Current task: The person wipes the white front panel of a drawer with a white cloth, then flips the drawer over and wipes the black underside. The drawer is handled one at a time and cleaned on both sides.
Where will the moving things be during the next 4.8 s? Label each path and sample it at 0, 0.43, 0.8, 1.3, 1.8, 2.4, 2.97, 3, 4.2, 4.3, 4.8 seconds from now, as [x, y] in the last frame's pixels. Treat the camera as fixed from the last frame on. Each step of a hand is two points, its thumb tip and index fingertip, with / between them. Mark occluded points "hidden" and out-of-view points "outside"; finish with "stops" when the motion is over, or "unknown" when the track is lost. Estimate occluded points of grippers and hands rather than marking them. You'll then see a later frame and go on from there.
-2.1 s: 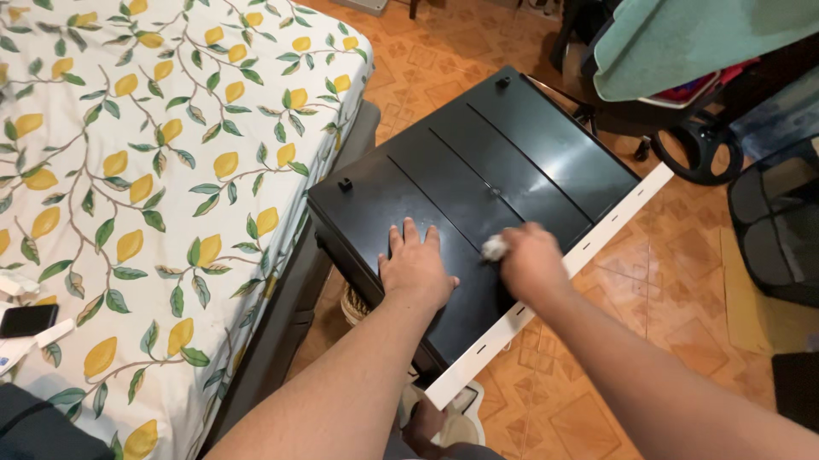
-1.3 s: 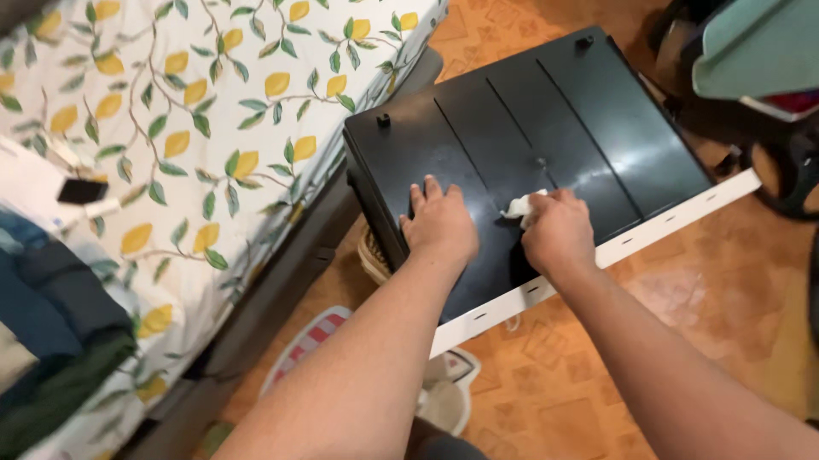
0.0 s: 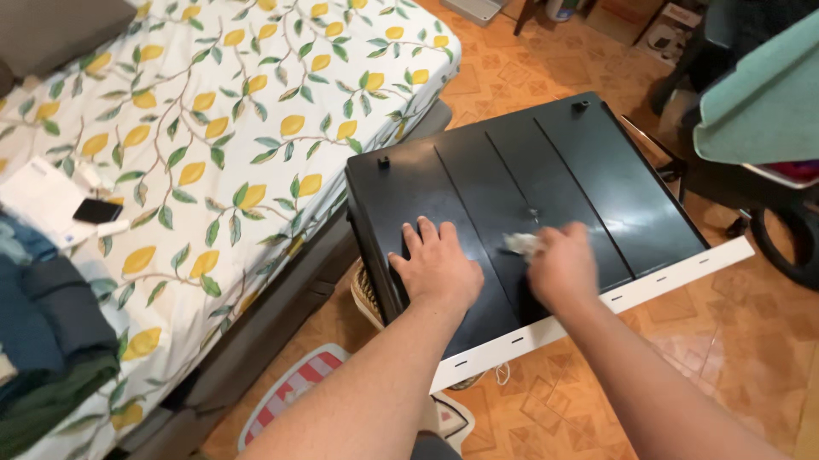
white cloth: [521, 243] [470, 234] [478, 272] [490, 293] [471, 290] [464, 299] [454, 288] [452, 287] [509, 274] [503, 272] [508, 247]
left hand: [465, 266]/[443, 232] [466, 266]/[441, 236] [475, 285]/[442, 234] [430, 293]/[435, 233] [451, 291]/[459, 285] [454, 300]/[457, 289] [456, 278]/[470, 280] [455, 275]/[470, 276] [498, 324]/[481, 272] [496, 321]/[474, 273] [511, 304]/[459, 248]
right hand: [537, 253]/[535, 237] [509, 247]/[502, 233] [516, 285]/[504, 274] [507, 312]/[495, 286] [443, 323]/[451, 293] [440, 345]/[454, 300] [449, 298]/[465, 293] [452, 293]/[469, 288] [517, 288]/[506, 280] [509, 299]/[499, 286] [515, 300]/[504, 253]

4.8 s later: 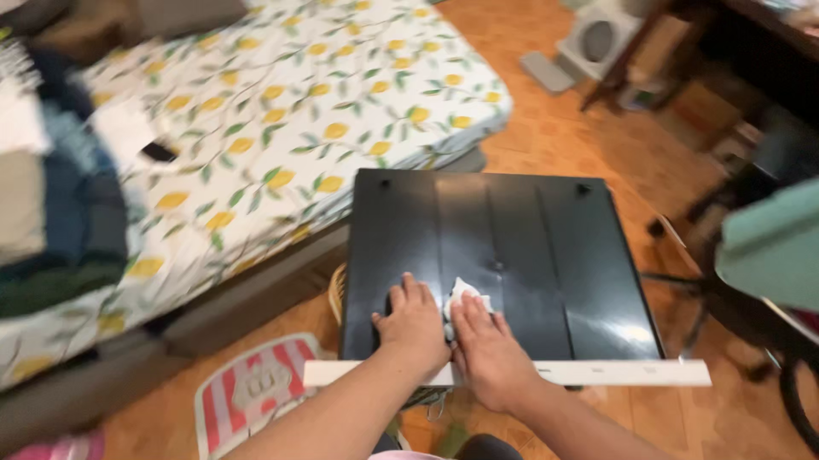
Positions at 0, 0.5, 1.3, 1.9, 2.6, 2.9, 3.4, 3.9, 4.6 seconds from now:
white cloth: [465, 298] [439, 257] [426, 165] [439, 176] [449, 199] [478, 175] [474, 242] [465, 206] [480, 224]
left hand: [448, 349]/[419, 284] [427, 313]/[424, 268] [441, 285]/[420, 253] [443, 283]/[411, 235] [444, 279]/[414, 230] [443, 283]/[413, 234] [440, 285]/[411, 237] [450, 277]/[415, 233] [443, 300]/[416, 248]
right hand: [457, 348]/[459, 302] [451, 298]/[435, 265] [427, 191]/[419, 169] [453, 208]/[432, 186] [475, 238]/[450, 213] [474, 215]/[465, 189] [495, 265]/[475, 249] [495, 258]/[474, 223] [507, 262]/[487, 237]

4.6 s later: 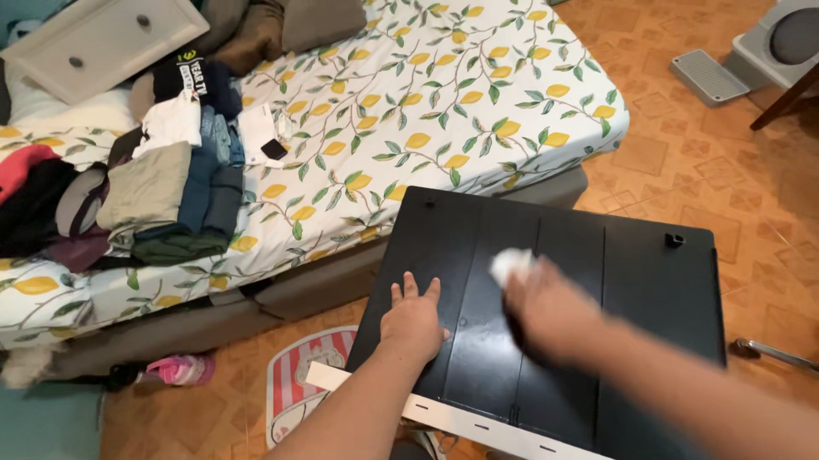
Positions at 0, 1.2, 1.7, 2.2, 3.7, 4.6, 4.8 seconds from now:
white cloth: [511, 266] [484, 372] [449, 372] [487, 229] [523, 328] [552, 208] [554, 228]
left hand: [446, 340]/[435, 278] [442, 336]/[429, 280] [445, 330]/[428, 279] [427, 327]/[431, 285] [477, 368]/[421, 287] [487, 362]/[433, 283] [478, 342]/[434, 283]
right hand: [532, 315]/[517, 281] [546, 432]/[493, 400] [484, 420]/[445, 383] [510, 276]/[482, 240] [526, 357]/[522, 340] [551, 213]/[551, 196] [556, 228]/[556, 212]

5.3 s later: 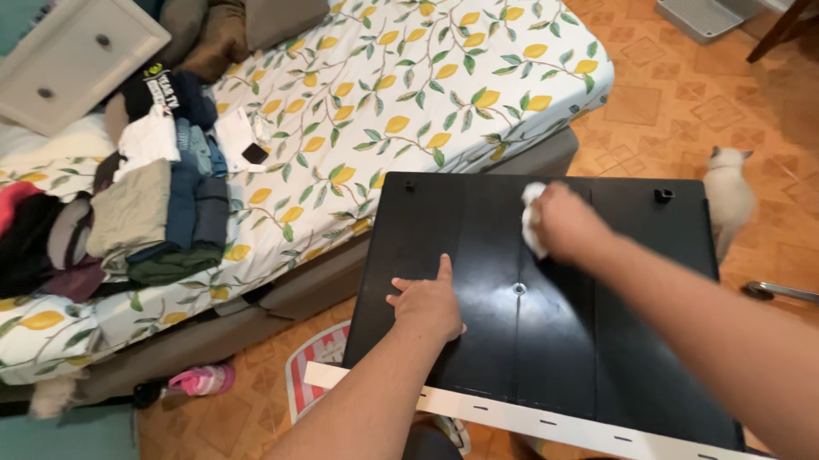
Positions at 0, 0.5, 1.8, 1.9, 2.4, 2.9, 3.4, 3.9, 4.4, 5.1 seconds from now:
white cloth: [532, 217] [539, 196] [571, 209] [575, 252] [543, 287] [586, 252] [568, 176] [591, 177] [549, 224] [567, 343]
right hand: [538, 222]/[538, 213] [542, 193]/[539, 176] [571, 227]/[584, 195] [566, 287]/[580, 248] [541, 320]/[539, 275] [589, 291]/[590, 254] [576, 187]/[572, 160] [603, 174]/[601, 166] [567, 227]/[557, 215] [588, 345]/[563, 339]

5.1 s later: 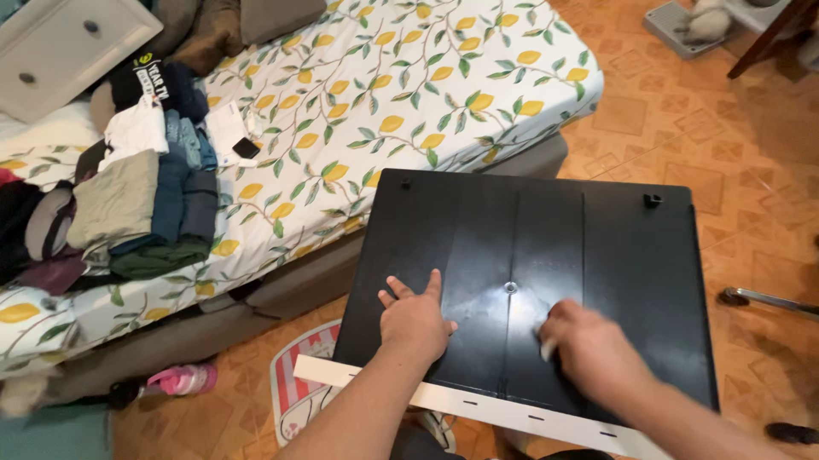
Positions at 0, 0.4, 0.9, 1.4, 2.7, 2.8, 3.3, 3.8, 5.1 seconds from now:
white cloth: [545, 339] [568, 269] [541, 309] [547, 267] [526, 282] [515, 287] [554, 264] [507, 319] [517, 383]
left hand: [454, 329]/[433, 268] [455, 331]/[434, 270] [453, 334]/[432, 273] [459, 335]/[435, 277] [485, 376]/[483, 300] [487, 361]/[481, 297] [507, 409]/[507, 319] [498, 413]/[482, 317] [470, 416]/[519, 337]
right hand: [565, 340]/[542, 335] [590, 252]/[564, 248] [554, 312]/[540, 289] [566, 270]/[563, 269] [539, 290]/[533, 282] [533, 292]/[527, 284] [565, 280]/[570, 271] [521, 334]/[522, 323] [543, 402]/[532, 395]

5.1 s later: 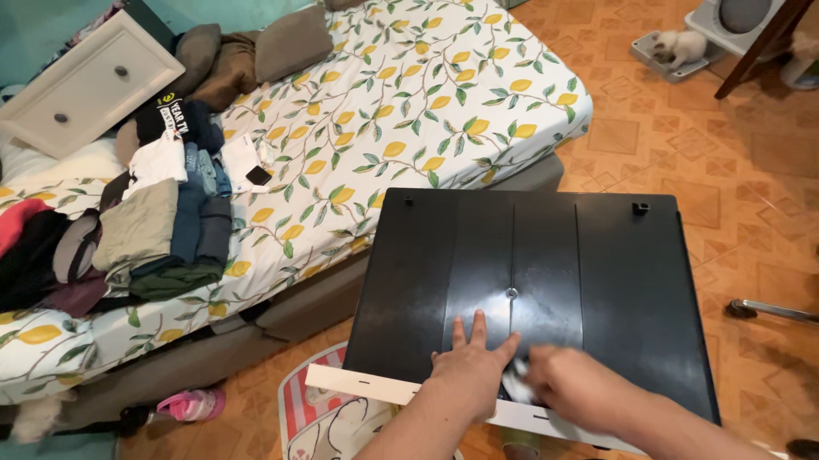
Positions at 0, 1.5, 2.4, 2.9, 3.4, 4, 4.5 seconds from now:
white cloth: [517, 379] [572, 254] [660, 387] [659, 412] [650, 380] [674, 382] [640, 352]
left hand: [472, 409]/[517, 333] [538, 413]/[522, 355] [544, 432]/[549, 336] [526, 429]/[547, 353] [621, 444]/[562, 369] [613, 427]/[562, 347] [632, 423]/[571, 350]
right hand: [543, 396]/[532, 390] [593, 270]/[597, 260] [683, 389]/[670, 375] [677, 422]/[675, 410] [668, 378]/[657, 366] [684, 368]/[675, 356] [662, 345]/[654, 338]

